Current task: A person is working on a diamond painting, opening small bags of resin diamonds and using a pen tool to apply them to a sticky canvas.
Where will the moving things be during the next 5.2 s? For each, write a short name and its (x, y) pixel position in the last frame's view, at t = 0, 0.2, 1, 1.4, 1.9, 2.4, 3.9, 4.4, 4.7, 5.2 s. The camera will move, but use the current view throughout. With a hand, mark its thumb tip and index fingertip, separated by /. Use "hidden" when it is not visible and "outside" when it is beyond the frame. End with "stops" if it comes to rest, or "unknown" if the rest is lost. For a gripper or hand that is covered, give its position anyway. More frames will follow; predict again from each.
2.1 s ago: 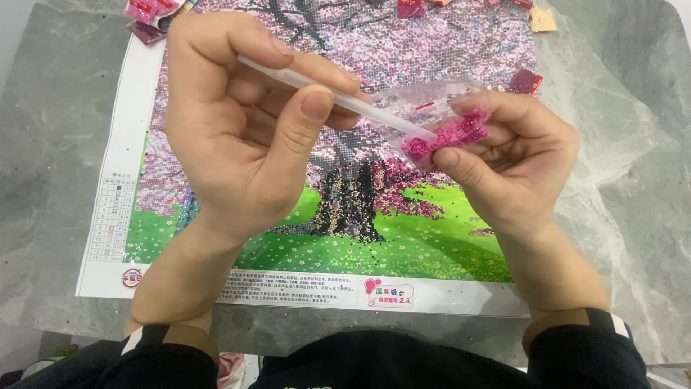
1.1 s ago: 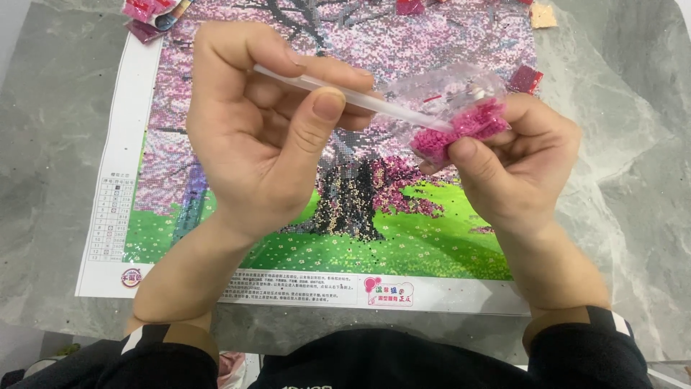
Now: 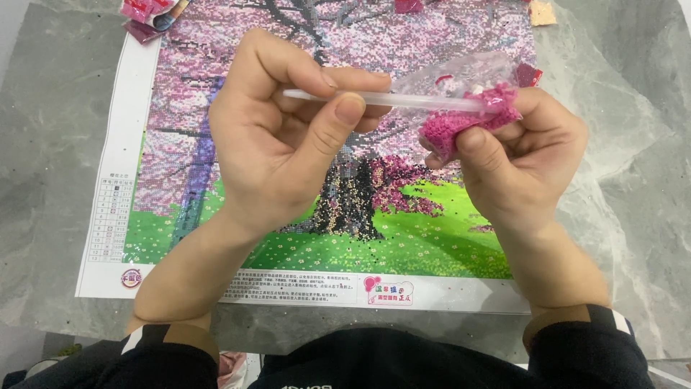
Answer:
translucent diamond pen tool: (389, 99) (384, 97) (360, 98) (355, 99) (377, 106) (375, 113) (329, 83) (322, 90) (332, 95) (345, 95)
clear bag of pink diamonds: (459, 106) (463, 100) (463, 98) (460, 110) (445, 119) (448, 125) (454, 93) (464, 87) (466, 89) (472, 98)
left hand: (355, 96)/(323, 88) (350, 91)/(317, 85) (326, 93)/(293, 86) (328, 102)/(300, 101) (342, 109)/(313, 111) (348, 109)/(320, 113) (304, 66)/(262, 66) (301, 74)/(255, 66) (314, 79)/(277, 73) (327, 81)/(292, 80)
right hand: (467, 138)/(474, 117) (482, 135)/(484, 101) (489, 129)/(489, 98) (498, 127)/(495, 89) (486, 131)/(478, 102) (501, 126)/(481, 104) (475, 120)/(479, 87) (481, 116)/(498, 86) (479, 118)/(495, 90) (468, 133)/(496, 102)

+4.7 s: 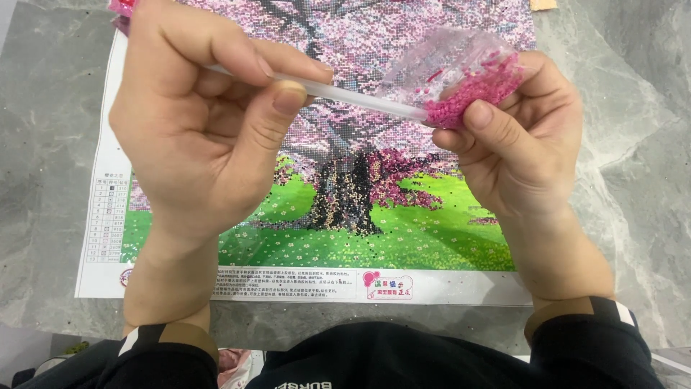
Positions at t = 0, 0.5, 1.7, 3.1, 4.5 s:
translucent diamond pen tool: (315, 90) (328, 90) (342, 95) (375, 85) (371, 81)
clear bag of pink diamonds: (460, 80) (465, 89) (467, 84) (447, 57) (462, 43)
left hand: (295, 74)/(256, 69) (309, 75)/(272, 75) (321, 87)/(284, 95) (349, 93)/(334, 94) (345, 89)/(359, 74)
right hand: (473, 110)/(490, 80) (462, 126)/(491, 93) (476, 111)/(498, 84) (462, 78)/(491, 58) (467, 71)/(475, 63)

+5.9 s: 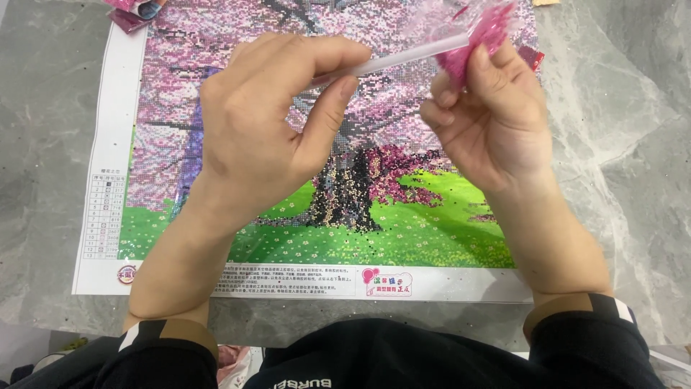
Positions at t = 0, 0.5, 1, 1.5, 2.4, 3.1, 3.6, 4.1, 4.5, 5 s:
translucent diamond pen tool: (387, 62) (395, 61) (489, 95) (486, 86) (480, 105) (494, 102) (492, 89) (492, 110) (488, 97) (484, 94)
clear bag of pink diamonds: (470, 35) (518, 84) (544, 110) (534, 109) (521, 113) (524, 107) (524, 106) (536, 110) (532, 111) (523, 113)
left hand: (352, 73)/(363, 61) (357, 73)/(369, 58) (458, 100)/(469, 98) (467, 85)/(469, 93) (461, 102)/(482, 99) (464, 106)/(474, 108) (465, 98)/(477, 102) (467, 123)/(471, 125) (466, 101)/(464, 107) (466, 83)/(463, 86)
right hand: (474, 56)/(465, 50) outside (541, 119)/(555, 116) (533, 120)/(542, 114) (521, 121)/(533, 112) (525, 119)/(533, 112) (527, 119)/(536, 114) (537, 116)/(545, 110) (530, 117)/(541, 114) (521, 120)/(529, 118)

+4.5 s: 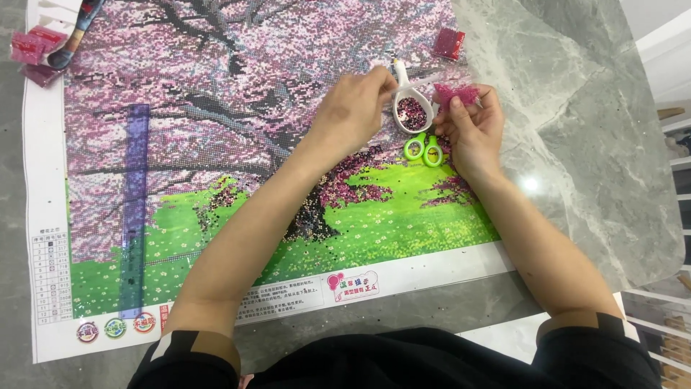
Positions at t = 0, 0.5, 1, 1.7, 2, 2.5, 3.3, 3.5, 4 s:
translucent diamond pen tool: (406, 88) (401, 86) (408, 98) (405, 93) (396, 88) (406, 98) (408, 54) (406, 60) (423, 92)
clear bag of pink diamonds: (453, 93) (445, 96) (440, 99) (438, 99) (440, 98) (437, 100) (449, 93) (448, 94) (457, 95)
left hand: (386, 95)/(387, 101) (381, 78)/(382, 81) (395, 88)/(396, 87) (382, 93)/(394, 93) (380, 82)/(387, 88) (391, 98)/(396, 98) (398, 86)/(399, 82) (401, 84)/(402, 81) (413, 111)/(424, 106)
right hand: (453, 99)/(463, 94) (444, 104)/(452, 101) (439, 108)/(447, 106) (440, 107)/(446, 103) (442, 105)/(448, 103) (438, 108)/(446, 104) (448, 101)/(455, 98) stops

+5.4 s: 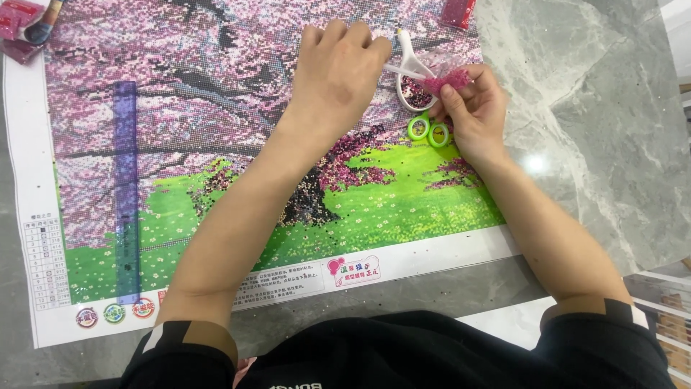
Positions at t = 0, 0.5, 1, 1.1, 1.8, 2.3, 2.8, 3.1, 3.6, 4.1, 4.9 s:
translucent diamond pen tool: (402, 71) (401, 76) (401, 71) (403, 76) (421, 75) (423, 29) (406, 55) (392, 69) (387, 63) (388, 61) (403, 84)
left hand: (366, 56)/(371, 58) (377, 74)/(387, 78) (381, 64)/(380, 78) (384, 68)/(386, 82) (393, 99)/(399, 103) (416, 61)/(422, 55) (377, 59)/(380, 66) (359, 67)/(368, 71) (353, 61)/(364, 63) (352, 61)/(364, 60) (383, 82)/(384, 81)

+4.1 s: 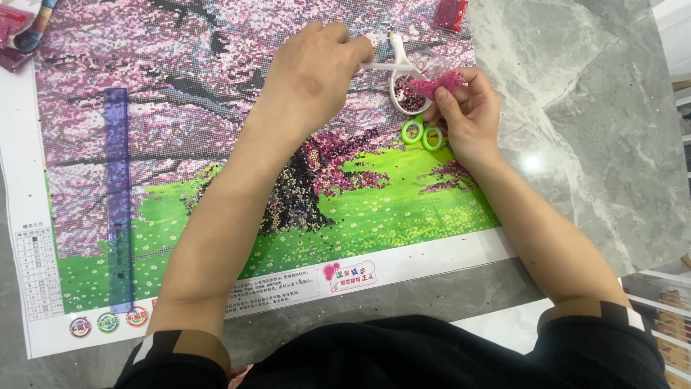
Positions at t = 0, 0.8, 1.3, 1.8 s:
translucent diamond pen tool: (380, 66) (396, 88) (401, 87) (403, 84)
left hand: (345, 66)/(356, 65) (376, 87)/(377, 85) (375, 90)/(377, 97) (376, 96)/(382, 99)

